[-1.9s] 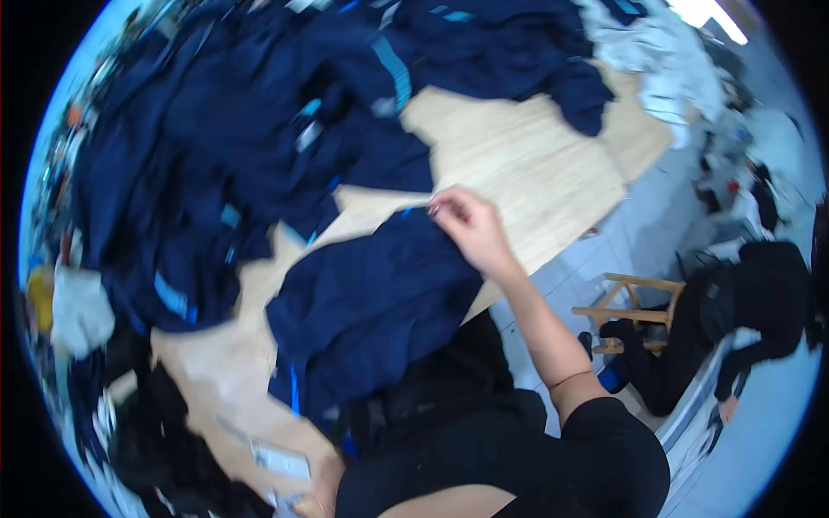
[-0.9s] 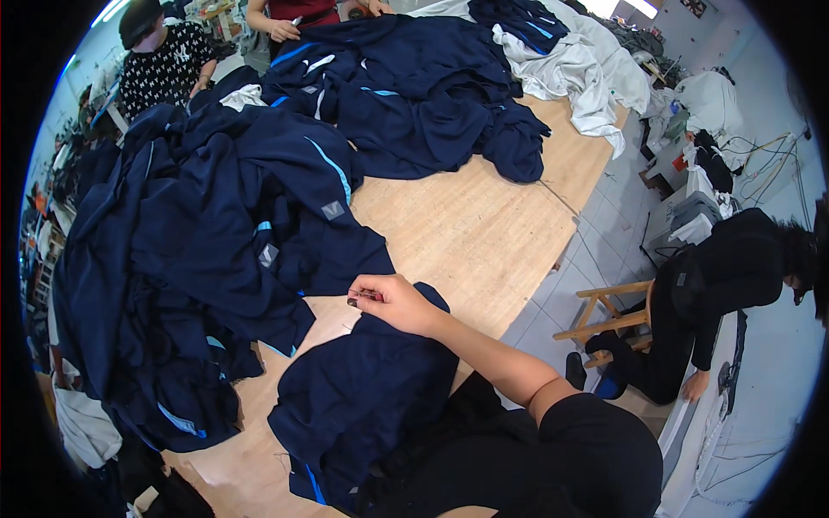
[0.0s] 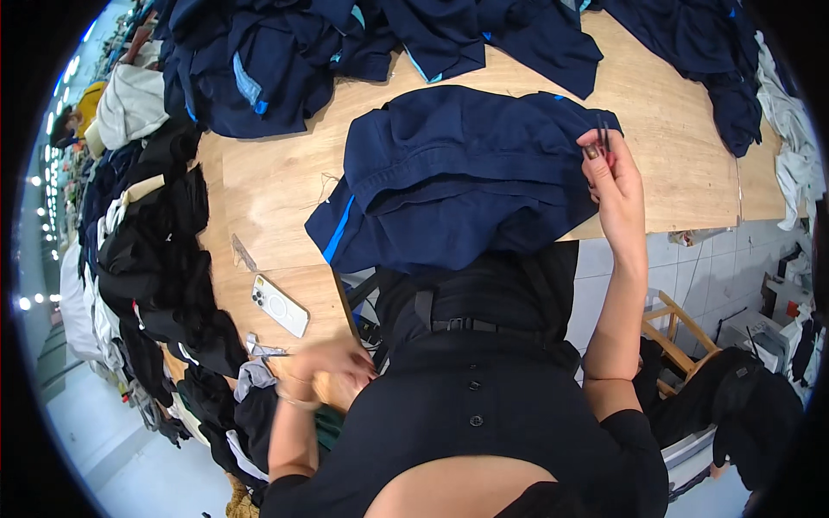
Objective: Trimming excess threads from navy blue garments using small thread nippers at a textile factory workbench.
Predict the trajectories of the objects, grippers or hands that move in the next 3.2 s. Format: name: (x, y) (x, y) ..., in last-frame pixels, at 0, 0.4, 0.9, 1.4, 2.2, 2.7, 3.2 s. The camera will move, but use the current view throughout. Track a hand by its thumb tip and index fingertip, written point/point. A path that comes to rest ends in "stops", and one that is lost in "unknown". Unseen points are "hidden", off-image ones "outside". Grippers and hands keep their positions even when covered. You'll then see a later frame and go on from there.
navy shorts with blue stripe: (460, 175) (460, 175) (485, 174) (462, 184) (457, 173) (486, 121) (636, 92)
red-handled thread nippers: (602, 145) (608, 157) (611, 166) (475, 125) (528, 156) hidden hidden
left hand: (360, 375)/(371, 372) (434, 152)/(437, 136) (417, 127)/(423, 125) (411, 112)/(417, 109) (305, 96)/(321, 97) (426, 157)/(404, 86) (505, 76)/(515, 82)
right hand: (589, 150)/(578, 146) (614, 156)/(593, 151) (610, 165)/(605, 144) (474, 131)/(482, 120) (494, 166)/(497, 180) unknown

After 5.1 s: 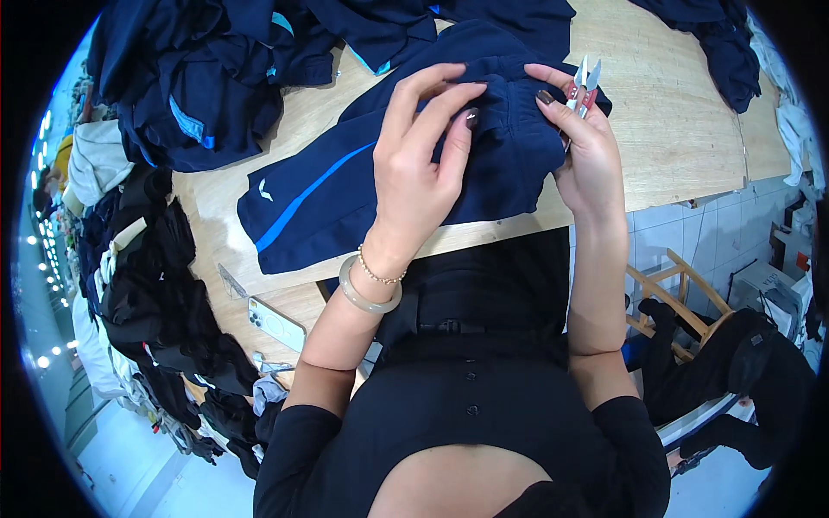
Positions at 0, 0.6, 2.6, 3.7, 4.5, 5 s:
navy shorts with blue stripe: (473, 155) (427, 150) (404, 153) (425, 159) (395, 170) (391, 171)
red-handled thread nippers: (582, 95) (631, 103) (545, 108) (442, 89) (418, 120) (407, 122)
left hand: (464, 112)/(472, 89) (512, 117)/(513, 113) (484, 91)/(488, 90) (399, 138)/(390, 129) (363, 118)/(367, 118) (362, 120)/(366, 120)
right hand: (549, 98)/(529, 71) (615, 102)/(615, 110) (547, 118)/(554, 103) (440, 101)/(441, 86) (418, 126)/(421, 116) (411, 126)/(414, 115)

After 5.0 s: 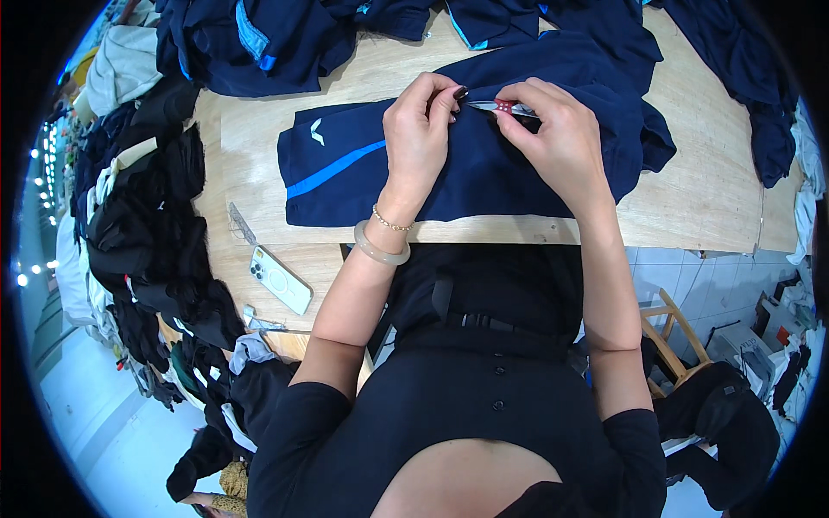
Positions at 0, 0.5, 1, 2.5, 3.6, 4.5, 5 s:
navy shorts with blue stripe: (479, 149) (506, 145) (506, 145) (506, 145) (499, 151) (483, 139) (493, 135)
red-handled thread nippers: (503, 106) (530, 93) (569, 79) (570, 79) (530, 126) (696, 164) (658, 158)
left hand: (452, 89)/(454, 91) (388, 72)/(404, 81) (491, 184)/(486, 99) (496, 135)/(496, 130) (484, 124)/(489, 121) (243, 183)/(236, 171) (275, 174)/(281, 186)
right hand: (506, 111)/(510, 102) (535, 100)/(538, 89) (577, 79)/(552, 82) (578, 72)/(553, 72) (543, 131)/(541, 116) (680, 138)/(675, 157) (632, 147)/(632, 145)

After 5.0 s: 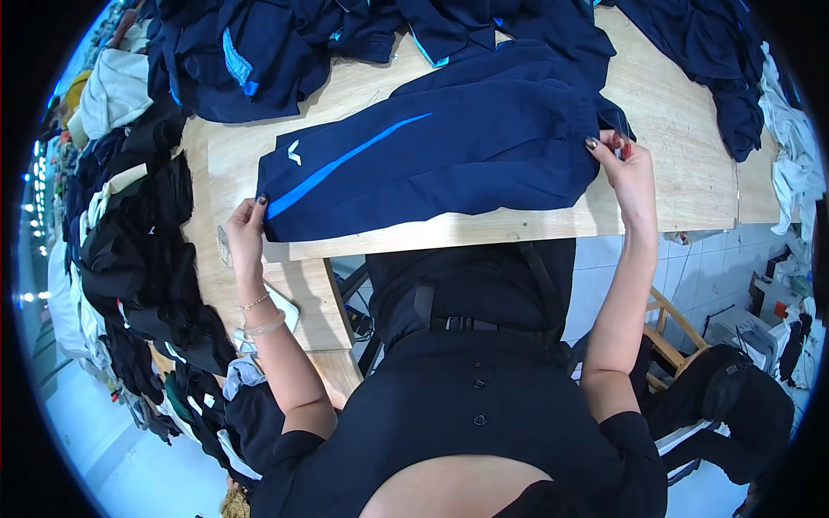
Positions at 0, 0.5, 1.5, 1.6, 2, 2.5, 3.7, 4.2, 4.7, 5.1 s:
navy shorts with blue stripe: (460, 145) (512, 133) (550, 126) (548, 129) (543, 133) (538, 134) (557, 112) (543, 117) (540, 111) (539, 123)
red-handled thread nippers: (619, 145) (692, 135) (708, 101) (707, 102) (701, 150) hidden (523, 153) (574, 185) (599, 148) (605, 146)
left hand: (259, 198)/(265, 209) (335, 119)/(349, 116) (420, 165)/(404, 162) (407, 141)/(395, 138) (403, 111)/(403, 103) (406, 133)/(406, 134) (453, 189)/(484, 181) (419, 144)/(446, 140) (448, 156)/(467, 144) (441, 155)/(461, 145)
right hand: (593, 139)/(592, 138) (683, 132)/(686, 129) (675, 77)/(669, 73) (682, 91)/(676, 82) (667, 146)/(670, 134) (656, 176)/(646, 161) (498, 155)/(505, 140) (537, 181)/(543, 164) (529, 149)/(528, 141) (609, 144)/(575, 133)

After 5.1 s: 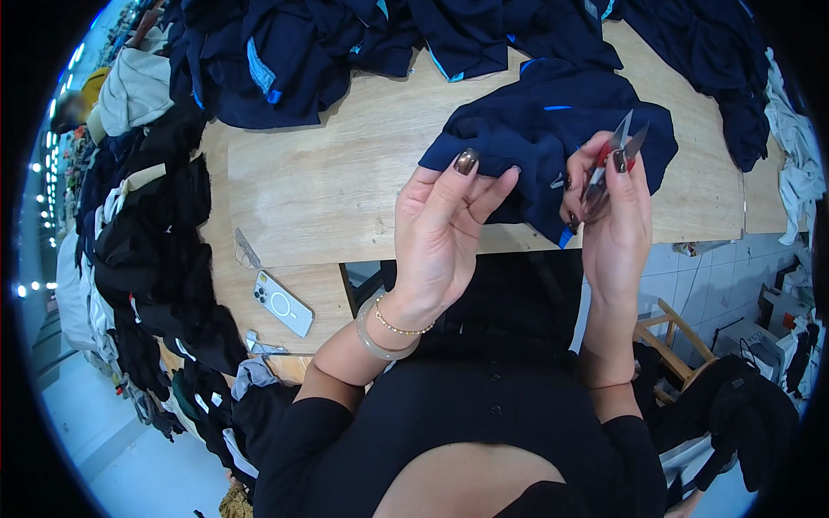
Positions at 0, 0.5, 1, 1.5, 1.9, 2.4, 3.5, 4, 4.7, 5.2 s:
navy shorts with blue stripe: (551, 136) (567, 129) (569, 129) (571, 129) (573, 130) (573, 129) (571, 128) (571, 127) (576, 126) (562, 140)
red-handled thread nippers: (611, 158) (538, 205) (539, 198) (551, 193) (541, 199) (538, 199) (546, 196) (546, 195) (564, 187) (665, 166)
left hand: (459, 164)/(477, 156) (467, 156)/(487, 139) (461, 153)/(480, 134) (456, 150)/(485, 141) (453, 150)/(488, 139) (451, 150)/(486, 141) (463, 155)/(487, 132) (464, 158)/(489, 135) (473, 156)/(503, 139) (459, 161)/(480, 152)
right hand: (615, 156)/(583, 146) (531, 217)/(509, 204) (532, 206)/(508, 201) (545, 203)/(520, 191) (534, 206)/(512, 199) (529, 202)/(512, 187) (540, 202)/(516, 200) (540, 204)/(518, 195) (550, 203)/(528, 187) (673, 165)/(650, 130)

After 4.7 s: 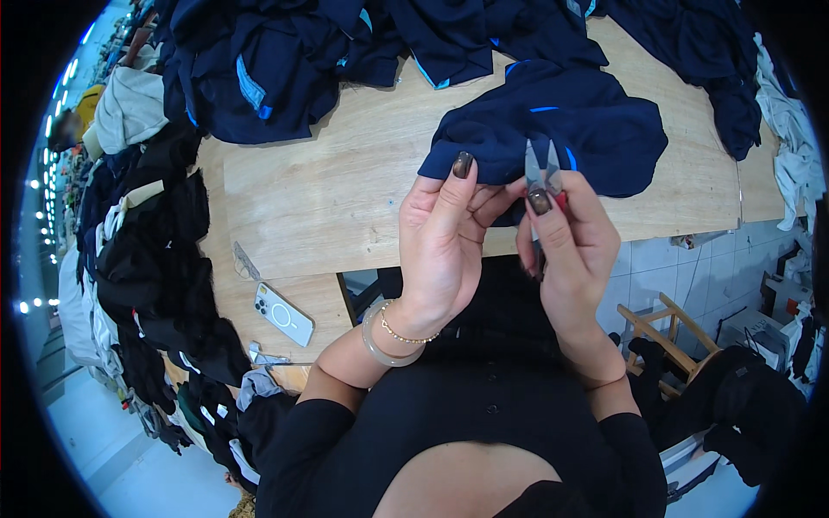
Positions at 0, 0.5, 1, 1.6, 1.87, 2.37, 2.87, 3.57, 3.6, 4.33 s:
navy shorts with blue stripe: (554, 127) (541, 142) (548, 137) (551, 135) (548, 130) stops
red-handled thread nippers: (545, 189) (649, 160) (578, 184) (571, 181) (568, 196) (534, 201) stops
left hand: (454, 164)/(482, 145) (440, 170)/(460, 159) (452, 162)/(474, 157) (459, 164)/(482, 151) (447, 164)/(470, 148) (445, 166)/(462, 144) stops
right hand: (531, 205)/(509, 191) (656, 159)/(631, 125) (556, 196)/(589, 176) (555, 190)/(586, 165) (592, 191)/(569, 177) (528, 206)/(529, 199) (528, 198)/(529, 195) (528, 202)/(535, 190) stops

